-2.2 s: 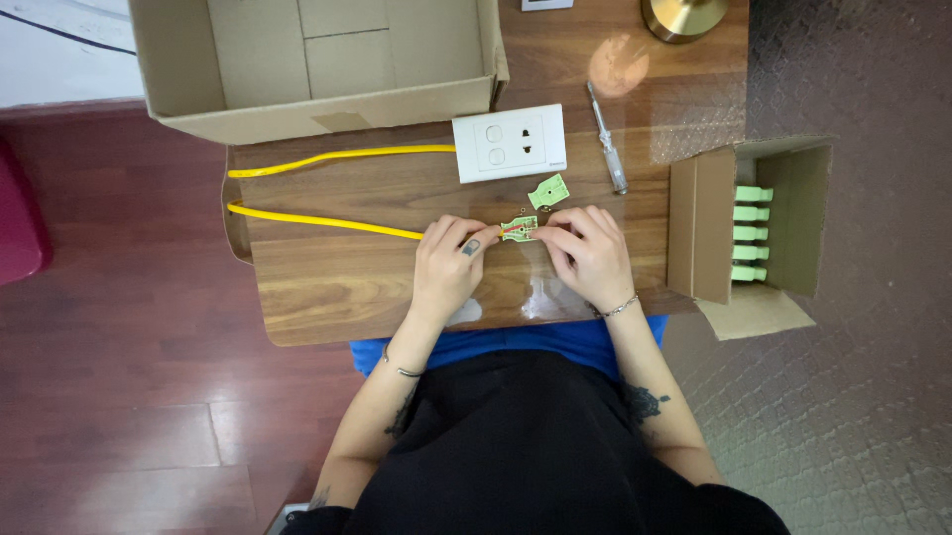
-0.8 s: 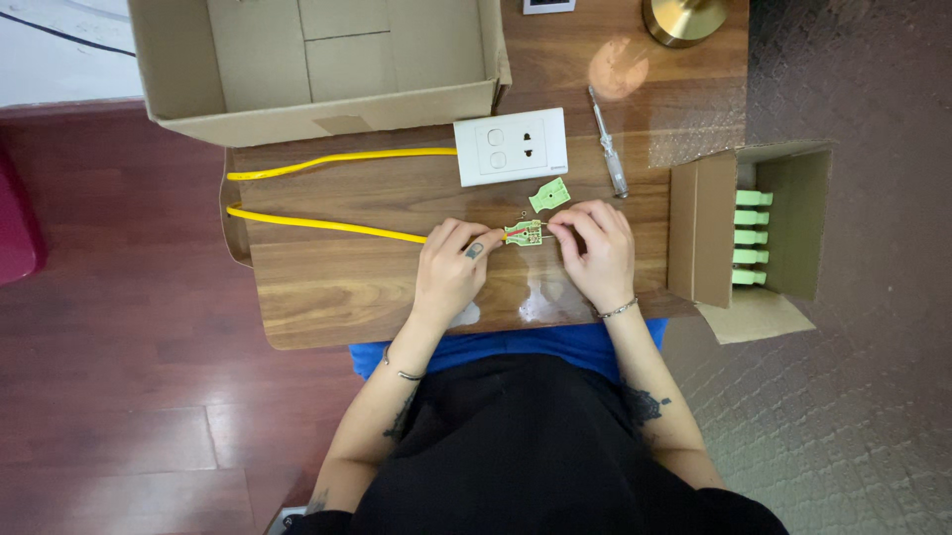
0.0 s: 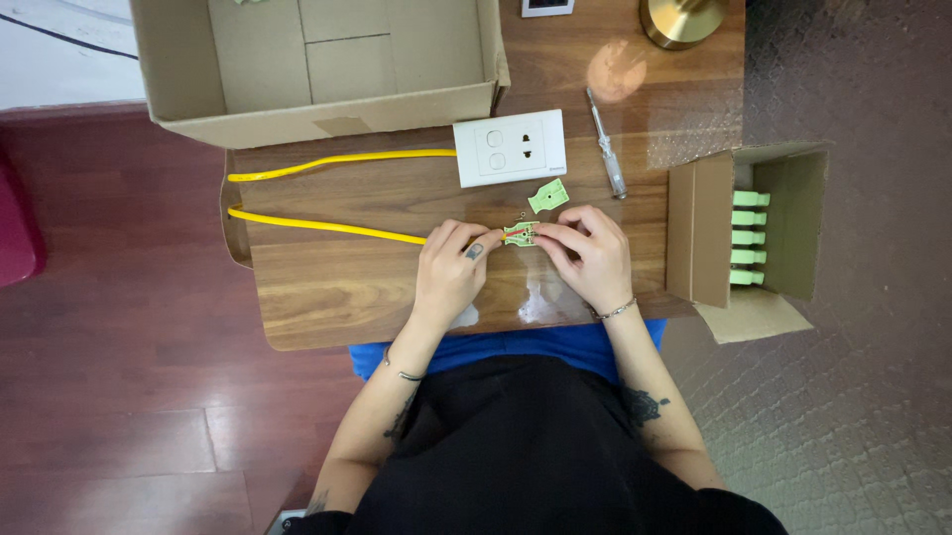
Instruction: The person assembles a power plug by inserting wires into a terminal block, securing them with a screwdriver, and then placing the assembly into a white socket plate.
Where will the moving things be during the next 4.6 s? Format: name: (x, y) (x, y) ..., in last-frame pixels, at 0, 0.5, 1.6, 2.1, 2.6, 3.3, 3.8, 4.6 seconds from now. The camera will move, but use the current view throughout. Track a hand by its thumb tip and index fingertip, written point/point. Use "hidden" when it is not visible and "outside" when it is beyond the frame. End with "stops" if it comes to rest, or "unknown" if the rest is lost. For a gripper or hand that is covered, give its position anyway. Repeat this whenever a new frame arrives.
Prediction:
green plug cover: (549, 196) (549, 195) (550, 199) (557, 198) (553, 199) (522, 235) stops
left hand: (491, 236)/(503, 237) (494, 237)/(501, 237) (492, 235)/(498, 234) (494, 238)/(499, 236) (494, 239)/(499, 237) (496, 238)/(499, 236) (495, 237)/(500, 237) (522, 248)/(519, 232)
right hand: (537, 232)/(537, 229) (566, 213)/(556, 203) (559, 211)/(554, 196) (568, 206)/(562, 186) (554, 213)/(564, 185) (527, 248)/(528, 220) (526, 246)/(526, 221) (527, 251)/(529, 238)

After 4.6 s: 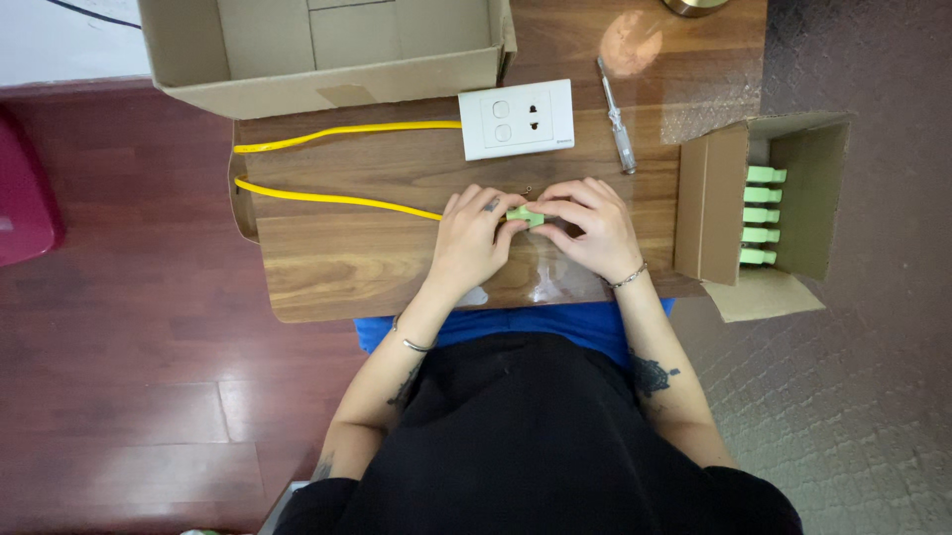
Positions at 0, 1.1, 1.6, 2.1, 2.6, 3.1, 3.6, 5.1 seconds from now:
left hand: (526, 222)/(524, 205) (518, 217)/(519, 223) (519, 226)/(524, 224) (501, 205)/(525, 194) (496, 201)/(514, 190) (499, 197)/(501, 189) (500, 194)/(498, 192) (522, 220)/(524, 211)

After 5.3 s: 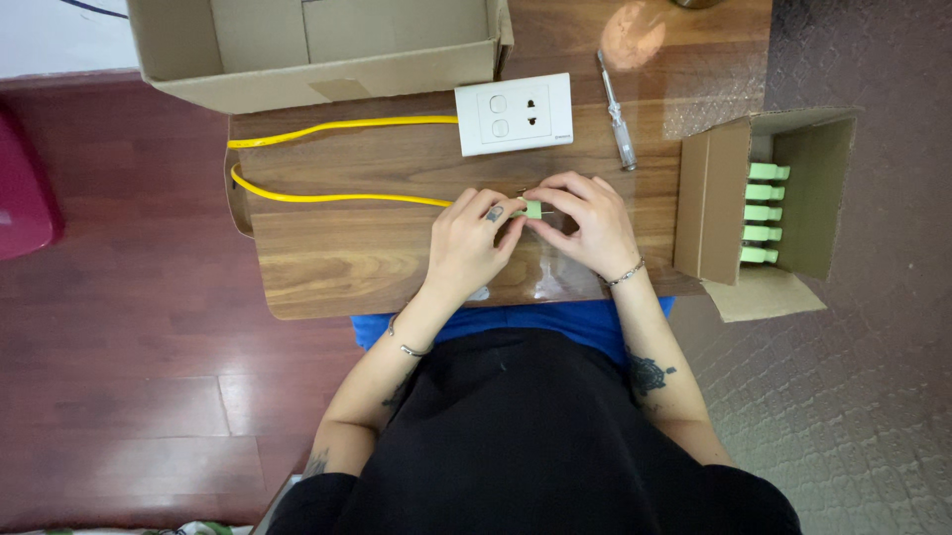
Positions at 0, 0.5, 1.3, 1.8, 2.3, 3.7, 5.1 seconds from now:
green two-pin plug body: (531, 211) (528, 210) (527, 209) (524, 210) (530, 212) (512, 178) (512, 178)
green plug cover: (531, 210) (528, 208) (527, 209) (524, 210) (530, 212) (512, 178) (512, 178)
left hand: (517, 217)/(520, 209) (516, 219)/(520, 211) (516, 220)/(520, 213) (500, 224)/(521, 211) (515, 222)/(522, 208) (511, 198)/(508, 180) (509, 197)/(507, 181)
right hand: (529, 219)/(528, 195) (528, 218)/(527, 196) (528, 218)/(527, 196) (530, 222)/(528, 201) (532, 219)/(536, 195) (529, 187)/(532, 188) (613, 148)/(632, 130)

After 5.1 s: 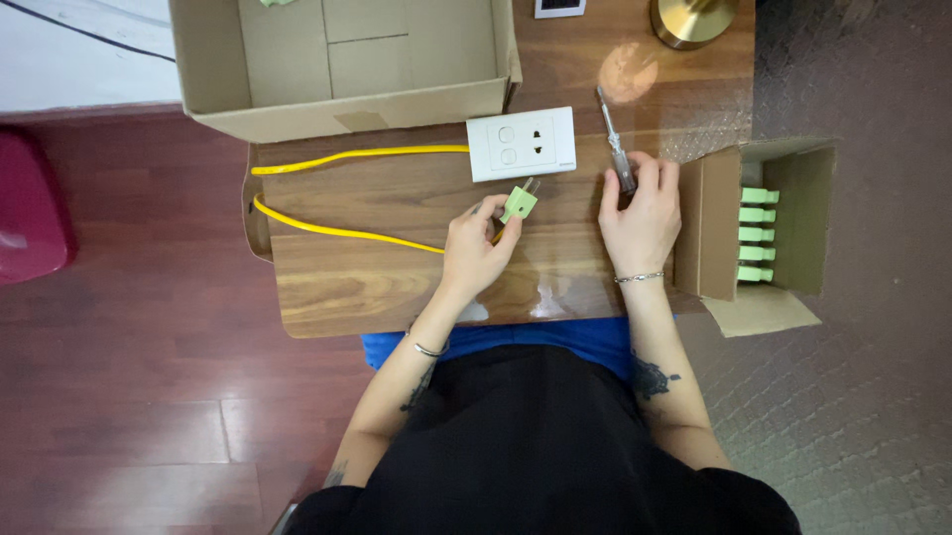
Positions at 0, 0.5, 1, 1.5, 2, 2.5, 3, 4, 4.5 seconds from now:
clear-handled screwdriver: (614, 144) (628, 194) (573, 247) (570, 242) stops
right hand: (613, 176)/(630, 160) (633, 204)/(643, 199) (584, 256)/(589, 251) (579, 251)/(585, 248) (575, 256)/(586, 254) (572, 246)/(598, 246) (569, 248)/(580, 233) (576, 253)/(578, 242) (573, 247)/(580, 232)

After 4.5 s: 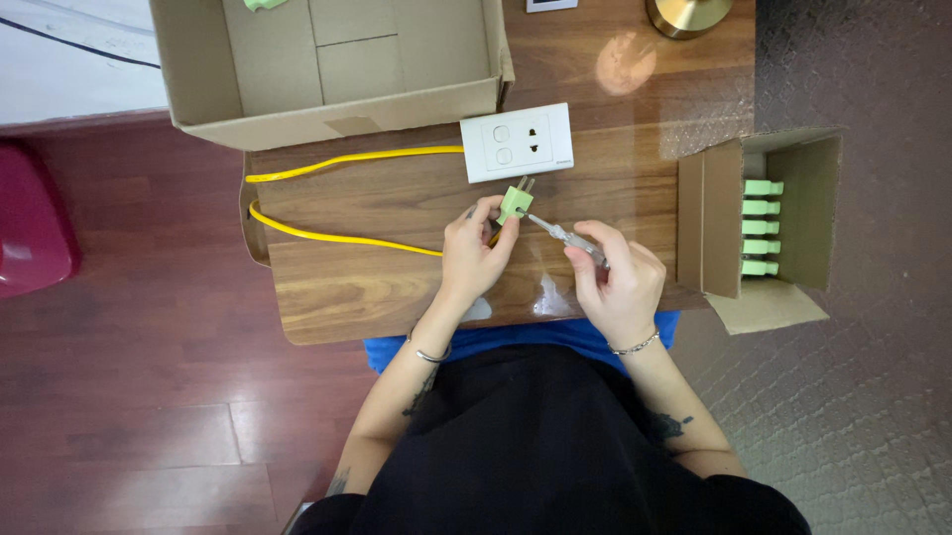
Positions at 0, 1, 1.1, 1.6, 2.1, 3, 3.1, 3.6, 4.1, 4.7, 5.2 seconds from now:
clear-handled screwdriver: (567, 236) (571, 237) (573, 236) (570, 235) (569, 232) (565, 236) (564, 236) (568, 235) (569, 235) (584, 236) (619, 172)
right hand: (572, 248)/(579, 232) (580, 247)/(586, 244) (586, 248)/(588, 243) (582, 250)/(585, 244) (582, 245)/(588, 241) (576, 248)/(582, 243) (576, 249)/(580, 242) (571, 241)/(584, 242) (566, 234)/(591, 248) (597, 226)/(604, 237) (625, 187)/(639, 191)

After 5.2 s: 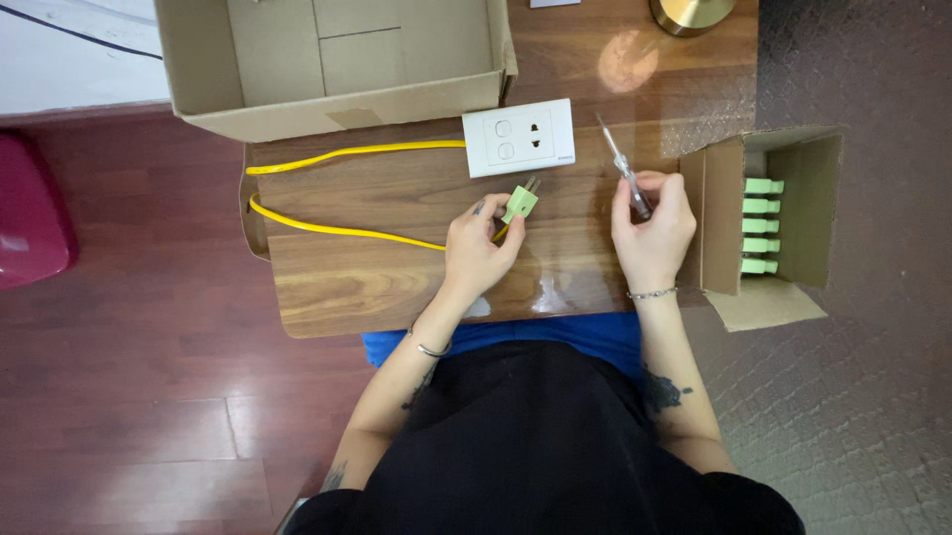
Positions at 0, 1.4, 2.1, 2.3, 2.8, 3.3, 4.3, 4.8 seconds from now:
green two-pin plug body: (521, 202) (522, 212) (556, 129) (553, 120) (542, 127) stops
green plug cover: (521, 204) hidden (558, 132) (555, 123) (542, 131) stops
yellow power cable: (345, 230) (344, 222) (370, 176) (370, 168) stops
left hand: (519, 221)/(516, 207) (525, 218)/(522, 208) (498, 196)/(496, 181) (503, 169)/(472, 137) (519, 158)/(487, 126) (517, 158)/(498, 121) (515, 156)/(496, 125) (492, 149)/(487, 120)
right hand: (626, 184)/(641, 188) (528, 209)/(524, 206) (544, 134)/(557, 116) (537, 129)/(548, 110) (529, 136)/(540, 117) stops

